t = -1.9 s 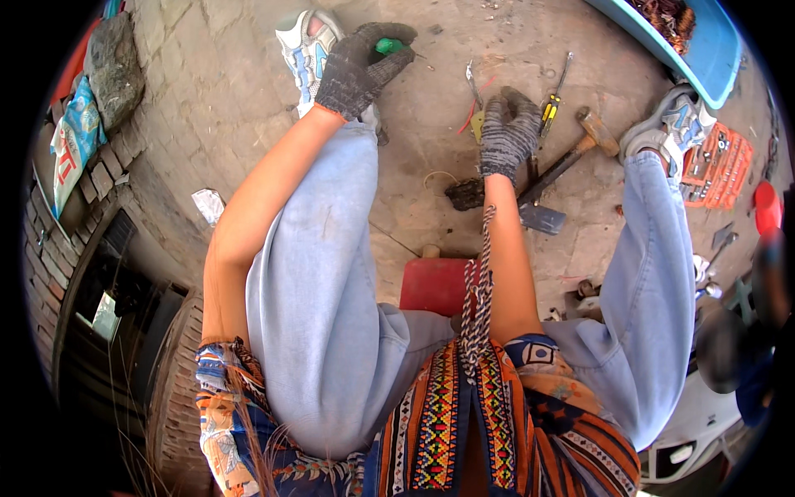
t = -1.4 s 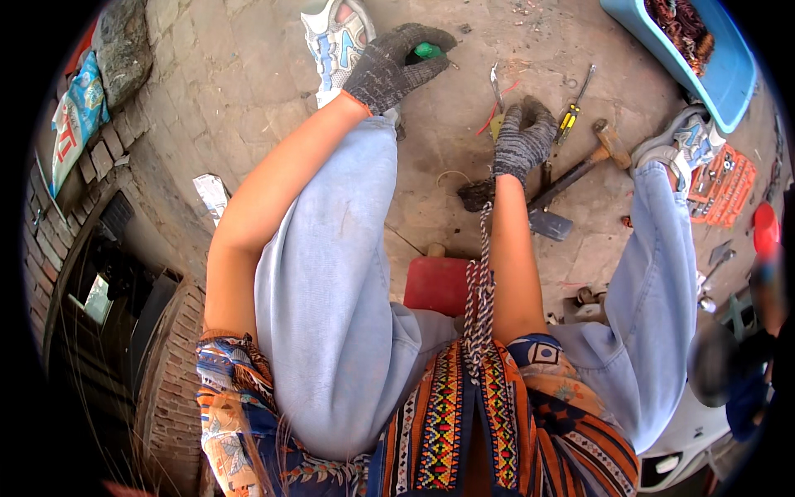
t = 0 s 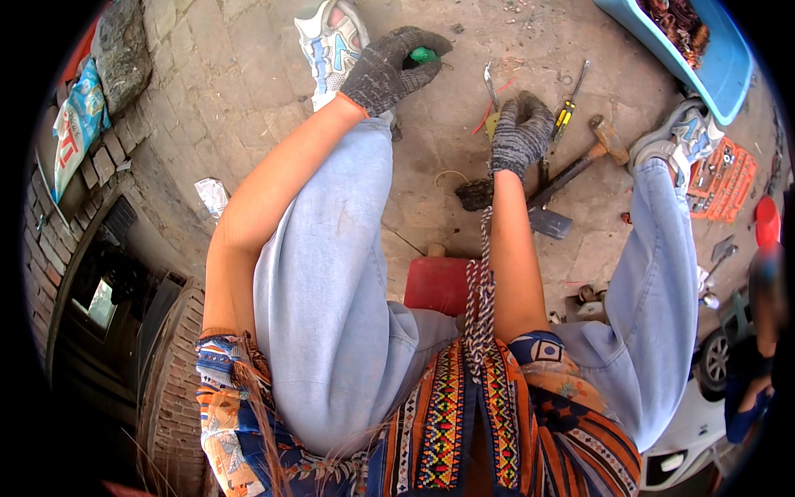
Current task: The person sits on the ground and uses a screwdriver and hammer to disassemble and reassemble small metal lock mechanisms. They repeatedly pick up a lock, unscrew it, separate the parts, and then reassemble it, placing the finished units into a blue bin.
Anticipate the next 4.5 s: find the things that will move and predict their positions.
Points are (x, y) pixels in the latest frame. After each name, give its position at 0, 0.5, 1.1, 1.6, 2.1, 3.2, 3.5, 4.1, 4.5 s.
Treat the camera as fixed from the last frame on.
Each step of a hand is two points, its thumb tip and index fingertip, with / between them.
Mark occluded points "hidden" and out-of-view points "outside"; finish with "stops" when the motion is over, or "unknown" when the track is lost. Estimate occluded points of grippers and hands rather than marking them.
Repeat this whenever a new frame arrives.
green-handled screwdriver: (422, 55) (436, 65) (466, 76) (497, 81) (454, 37) (416, 33) stops
rusty hammer: (586, 159) (589, 152) (589, 155) (547, 170) (574, 153) (497, 155) stops
blue plastic bin: (686, 47) (686, 47) (686, 47) (686, 47) (686, 47) (686, 47) (666, 7) (661, 8) (660, 15)
left hand: (434, 66)/(444, 46) (445, 77)/(458, 60) (466, 89)/(483, 75) (492, 90)/(505, 80) (471, 50)/(475, 41) (442, 37)/(444, 33) stops
right hand: (512, 105)/(527, 99) (549, 132)/(573, 136) (571, 160)/(579, 171) (545, 162)/(544, 160) (557, 161)/(566, 161) (510, 111)/(515, 109) (655, 31)/(626, 28) (659, 19)/(633, 12) (660, 29)/(643, 18)

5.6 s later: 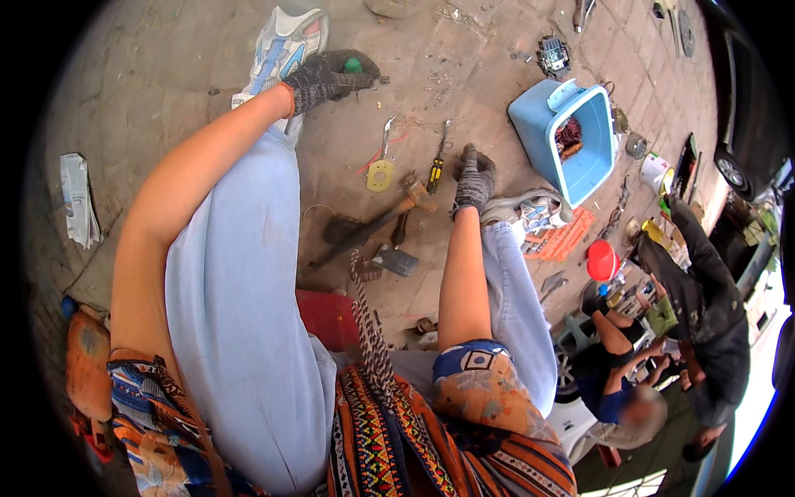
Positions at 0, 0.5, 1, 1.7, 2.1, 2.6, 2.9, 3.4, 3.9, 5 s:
yellow and black screwdriver: (436, 166) (455, 174) (461, 166) stops
right hand: (468, 147)/(472, 155) (458, 174)/(476, 175) (435, 160)/(450, 153) (435, 134)/(446, 129) (434, 104)/(442, 101) (382, 124)/(390, 115) (374, 112)/(385, 106) (358, 105)/(365, 99) (360, 114)/(366, 109) (392, 118)/(402, 113)

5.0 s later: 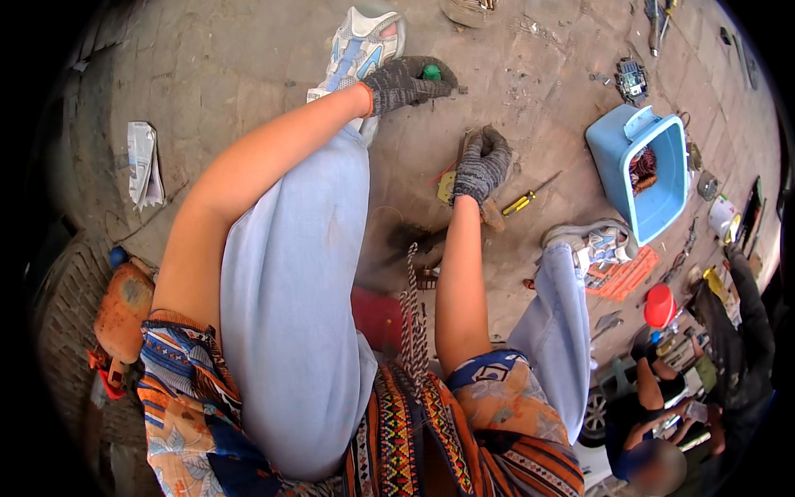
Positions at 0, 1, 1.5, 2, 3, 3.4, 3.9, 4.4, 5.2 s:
green-handled screwdriver: (431, 73) (430, 71) (429, 69) (428, 70) (432, 78) (430, 82) (431, 86) (436, 108) (457, 128)
rusty hammer: (489, 216) (489, 216) (489, 216) (489, 216) (489, 216) (489, 216) (489, 216) (483, 211) (472, 226)
small metal part with red wires: hidden hidden hidden hidden (440, 134) (440, 131) (440, 129) (452, 147) (452, 147)
left hand: (450, 92)/(450, 87) (449, 89)/(449, 83) (447, 87)/(449, 83) (448, 88)/(448, 83) (450, 97)/(455, 91) (449, 100)/(454, 96) (446, 104)/(456, 97) (434, 122)/(454, 116) (456, 142)/(466, 137)
right hand: (477, 136)/(487, 132) (463, 130)/(471, 128) (467, 131)/(475, 125) (447, 127)/(452, 120) (440, 126)/(447, 121) (440, 125)/(446, 120) (440, 125)/(445, 120) (464, 192)/(485, 197) (478, 212)/(468, 220)

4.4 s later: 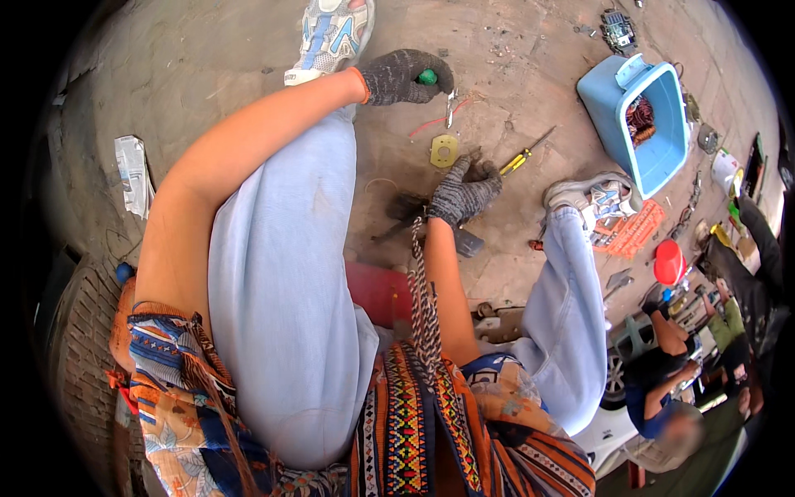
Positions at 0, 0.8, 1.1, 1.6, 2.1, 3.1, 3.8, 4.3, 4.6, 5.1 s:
green-handled screwdriver: (427, 78) (451, 96) (450, 106) (447, 105) (404, 35) (408, 44) (401, 22) (390, 30) (392, 34) (391, 37)
rusty hammer: (482, 180) (473, 196) (465, 183) (462, 168) (478, 175) stops
small metal part with red wires: (450, 111) (450, 111) (450, 111) (450, 111) (450, 111) (433, 113) (446, 108) stops
left hand: (426, 93)/(446, 85) (451, 111)/(461, 105) (446, 117)/(461, 107) (444, 111)/(459, 106) (427, 51)/(437, 44) (426, 59)/(436, 52) (435, 45)/(447, 32) (421, 43)/(426, 35) (419, 51)/(428, 41) (417, 55)/(426, 44)
right hand: (465, 161)/(486, 164) (480, 179)/(471, 188) (457, 174)/(466, 178) (452, 167)/(462, 169) (463, 170)/(462, 175) (431, 85)/(436, 82) (443, 63)/(463, 51) outside (524, 90)/(531, 86) (490, 71)/(497, 65)

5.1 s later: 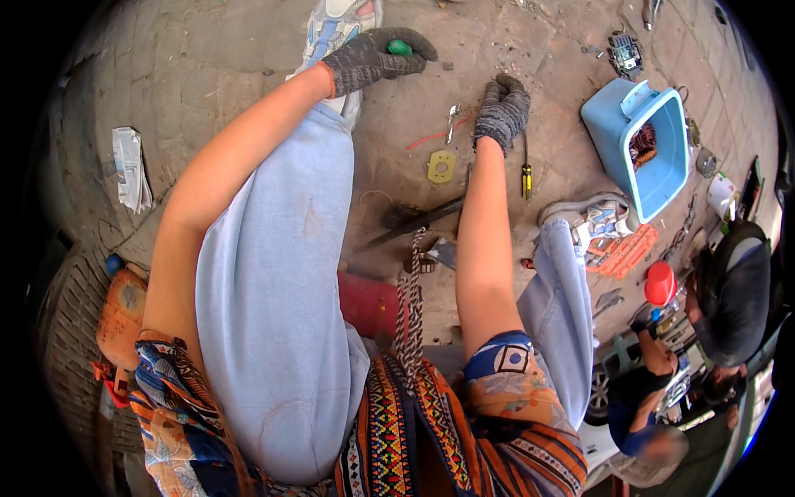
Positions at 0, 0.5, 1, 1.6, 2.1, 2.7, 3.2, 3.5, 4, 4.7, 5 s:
green-handled screwdriver: (399, 48) (403, 47) (403, 52) (411, 64) (422, 71) (419, 72) (418, 73) (419, 74) (423, 81) (442, 109) (453, 117)
rusty hammer: (445, 209) (445, 209) (445, 209) (445, 209) (445, 209) (445, 209) (445, 209) (445, 209) (477, 197) (467, 214) (525, 227)
small metal part with red wires: (451, 123) (435, 130) (446, 132) (436, 116) (439, 117) (439, 116) (439, 117) (438, 117) stops
left hand: (424, 68)/(433, 58) (426, 66)/(435, 58) (426, 72)/(435, 65) (430, 83)/(443, 72) (436, 89)/(447, 79) (431, 90)/(445, 80) (432, 90)/(446, 81) (432, 91)/(444, 80) (433, 95)/(442, 88) (445, 118)/(459, 111) (449, 125)/(463, 119)
right hand: (494, 88)/(501, 81) (440, 106)/(445, 104) (453, 111)/(457, 102) (438, 108)/(447, 100) (434, 107)/(441, 101) (433, 106)/(442, 102) (431, 104)/(440, 101) (432, 105)/(440, 99) (456, 177)/(475, 183) (469, 202)/(458, 206) (503, 229)/(492, 225)

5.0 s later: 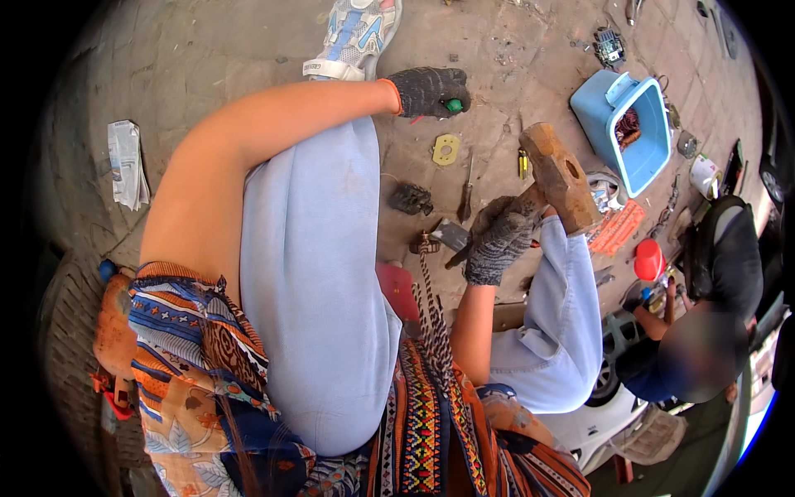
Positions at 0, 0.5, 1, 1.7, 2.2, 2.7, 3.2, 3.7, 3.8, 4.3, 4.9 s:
green-handled screwdriver: (453, 106) (455, 105) (432, 53) (417, 50) (424, 37) (415, 37) (417, 38) (418, 38) (418, 38) (418, 44) (391, 97)
rusty hammer: (540, 193) (490, 176) (496, 166) (445, 193) (488, 175) (479, 179) stops
small metal part with red wires: (441, 118) (441, 118) (441, 118) (441, 118) (441, 118) (441, 118) (441, 118) (457, 92) (459, 93) stops
left hand: (450, 113)/(462, 107) (454, 113)/(462, 106) (448, 69)/(453, 63) (437, 66)/(442, 59) (450, 54)/(454, 49) (443, 55)/(443, 50) (444, 56)/(444, 49) (444, 57)/(445, 50) (444, 57)/(446, 50) (439, 67)/(446, 60) (397, 111)/(414, 96)
right hand: (510, 205)/(497, 202) (455, 188)/(468, 193) (477, 171)/(467, 188) (473, 144)/(474, 141) (463, 166)/(468, 168) (399, 125)/(410, 118) (419, 114)/(430, 106) (403, 104)/(409, 97) (412, 105)/(419, 98) (419, 112)/(434, 104) (408, 111)/(387, 111)

